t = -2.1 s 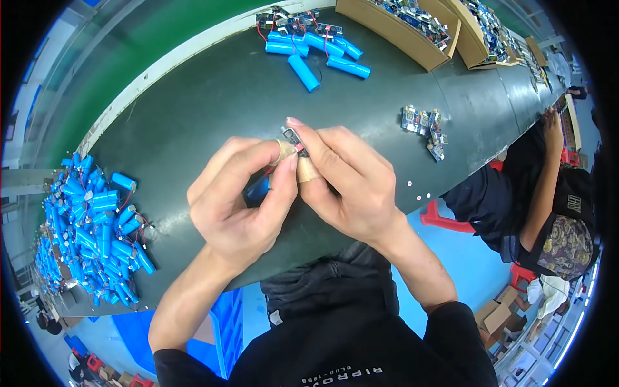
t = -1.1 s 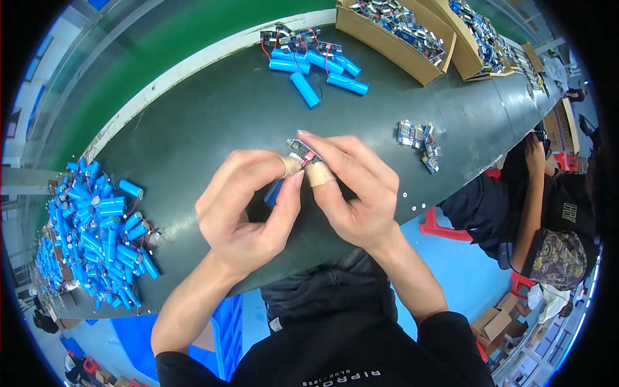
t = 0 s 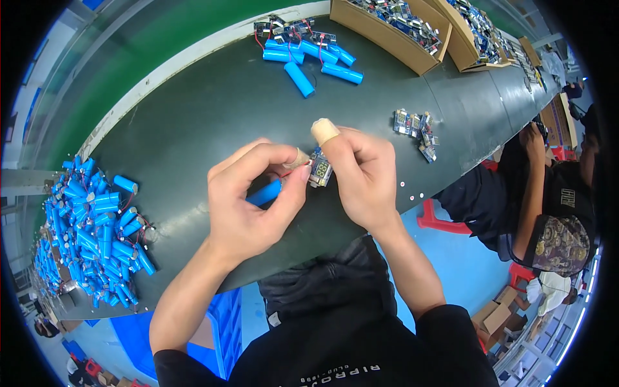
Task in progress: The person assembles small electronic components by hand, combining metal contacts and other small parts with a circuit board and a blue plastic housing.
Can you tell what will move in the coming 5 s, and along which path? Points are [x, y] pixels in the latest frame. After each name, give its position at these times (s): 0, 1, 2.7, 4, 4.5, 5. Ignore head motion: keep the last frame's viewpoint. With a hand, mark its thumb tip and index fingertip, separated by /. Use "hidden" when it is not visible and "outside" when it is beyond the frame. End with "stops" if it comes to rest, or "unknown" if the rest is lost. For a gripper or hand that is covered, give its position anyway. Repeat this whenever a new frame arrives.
blue cylindrical battery with wires: [265, 193] [247, 175] [262, 189] [316, 67] stops
small circuit board with display: [320, 168] [291, 137] [291, 142] hidden hidden hidden
blue cylindrical battery with wires: hidden hidden hidden hidden [57, 172] [296, 202]
left hand: [300, 171]/[296, 162] [273, 150]/[267, 142] [285, 160]/[275, 150] [98, 150]/[86, 146] [52, 173]/[52, 165] [279, 170]/[292, 170]
right hand: [320, 136]/[329, 162] [299, 159]/[290, 129] [297, 161]/[293, 131] [333, 143]/[324, 131] [332, 147]/[323, 135] [325, 165]/[310, 134]

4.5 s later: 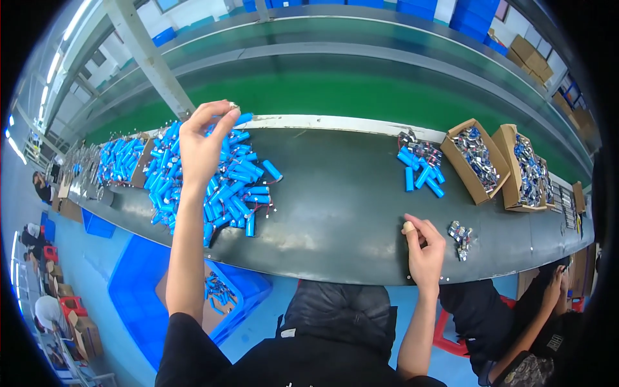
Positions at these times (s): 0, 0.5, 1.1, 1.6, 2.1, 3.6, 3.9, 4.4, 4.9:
blue cylindrical battery with wires: [241, 120] [400, 231] [404, 221] [415, 220] [399, 232] [384, 229] [383, 227] [386, 227] hidden
small circuit board with display: hidden hidden hidden hidden hidden [440, 233] [422, 222] [426, 223] [410, 209]
left hand: [238, 117]/[238, 111] [403, 213]/[404, 217] [421, 235]/[426, 220] [426, 228]/[429, 218] [417, 230]/[424, 218] [405, 223]/[405, 216] [405, 221]/[404, 214] [408, 221]/[406, 214] [408, 214]/[406, 211]
right hand: [410, 226]/[408, 217] [418, 221]/[418, 206] [433, 227]/[434, 225] [441, 222]/[433, 227] [439, 224]/[431, 227] [437, 241]/[442, 235] [423, 233]/[429, 220] [418, 232]/[432, 217] [409, 226]/[416, 206]

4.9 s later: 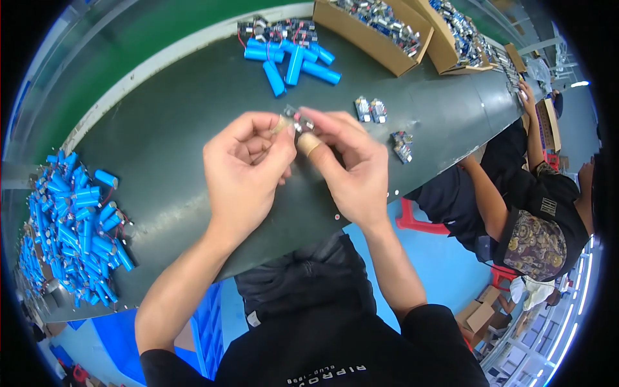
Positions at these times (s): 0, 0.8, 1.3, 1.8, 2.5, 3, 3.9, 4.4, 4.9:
left hand: [294, 131]/[292, 126] [290, 130]/[286, 127] [296, 129]/[294, 125] [298, 127]/[296, 119] [294, 142]/[286, 128] [293, 147]/[287, 136] [286, 132]/[287, 117] [295, 138]/[290, 121] [296, 145]/[288, 129]

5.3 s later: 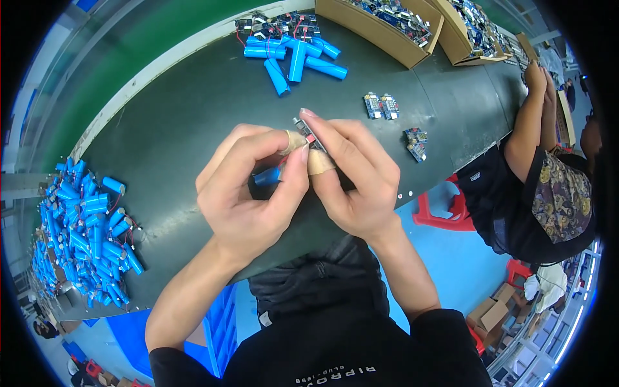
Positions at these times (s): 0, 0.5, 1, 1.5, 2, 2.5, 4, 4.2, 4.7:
blue cylindrical battery with wires: [268, 176] [264, 171] [257, 165] [251, 160] [265, 166] [261, 168] [244, 56] stops
small circuit board with display: [309, 135] [313, 137] [337, 161] [301, 132] [305, 131] [301, 132] [246, 24] stops
left hand: [301, 154]/[289, 137] [303, 149]/[292, 134] [312, 158]/[319, 153] [285, 137]/[277, 128] [297, 149]/[286, 135] [295, 150]/[283, 136] [241, 95]/[231, 86] [104, 125]/[96, 123] [95, 178]/[79, 168]
right hand: [315, 150]/[306, 115] [321, 144]/[315, 131] [352, 123]/[349, 163] [316, 140]/[310, 133] [309, 151]/[299, 113] [305, 153]/[298, 116] [326, 143]/[316, 125] [331, 149]/[321, 135] [328, 148]/[316, 137]

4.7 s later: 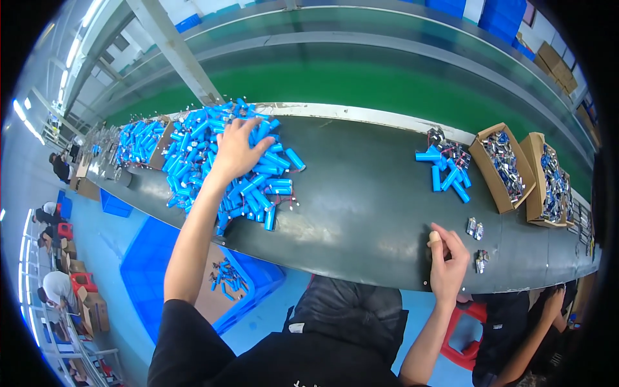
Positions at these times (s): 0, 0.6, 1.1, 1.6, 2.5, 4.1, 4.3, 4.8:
blue cylindrical battery with wires: [295, 160] [295, 160] [309, 163] [379, 172] hidden [406, 227] [407, 226] [416, 229]
small circuit board with display: hidden hidden hidden hidden [484, 253] [485, 248] [449, 229] [447, 221]
left hand: [269, 138]/[256, 119] [270, 118]/[258, 117] [322, 164]/[320, 150] [369, 138]/[374, 147] [427, 235]/[432, 230] [425, 228]/[425, 224] [426, 225]/[426, 215] [431, 231]/[434, 224]
right hand: [436, 236]/[432, 227] [433, 236]/[432, 228] [433, 236]/[431, 229] [433, 239]/[430, 228] [442, 238]/[440, 234] [480, 257]/[489, 245] [444, 242]/[455, 225] [444, 232]/[441, 229]

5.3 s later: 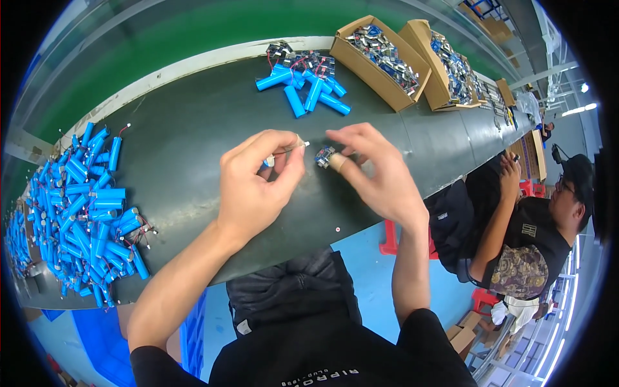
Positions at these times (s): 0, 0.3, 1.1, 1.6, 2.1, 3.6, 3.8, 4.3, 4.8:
blue cylindrical battery with wires: [266, 164] [262, 166] [259, 164] [259, 162] [259, 171] [262, 173] [263, 174] [264, 176] [264, 179]
small circuit board with display: [324, 157] [322, 159] [306, 143] [316, 139] [314, 146] [308, 146] [311, 146] stops
left hand: [297, 153]/[296, 148] [294, 153]/[293, 151] [293, 148]/[292, 138] [292, 147]/[288, 135] [293, 154]/[288, 145] stops
right hand: [341, 157]/[333, 133] [326, 173]/[331, 149] [304, 159]/[297, 130] [310, 157]/[309, 129] [308, 161]/[314, 132] [306, 159]/[304, 139] [310, 161]/[308, 138] [311, 164]/[305, 128] [308, 164]/[303, 131]

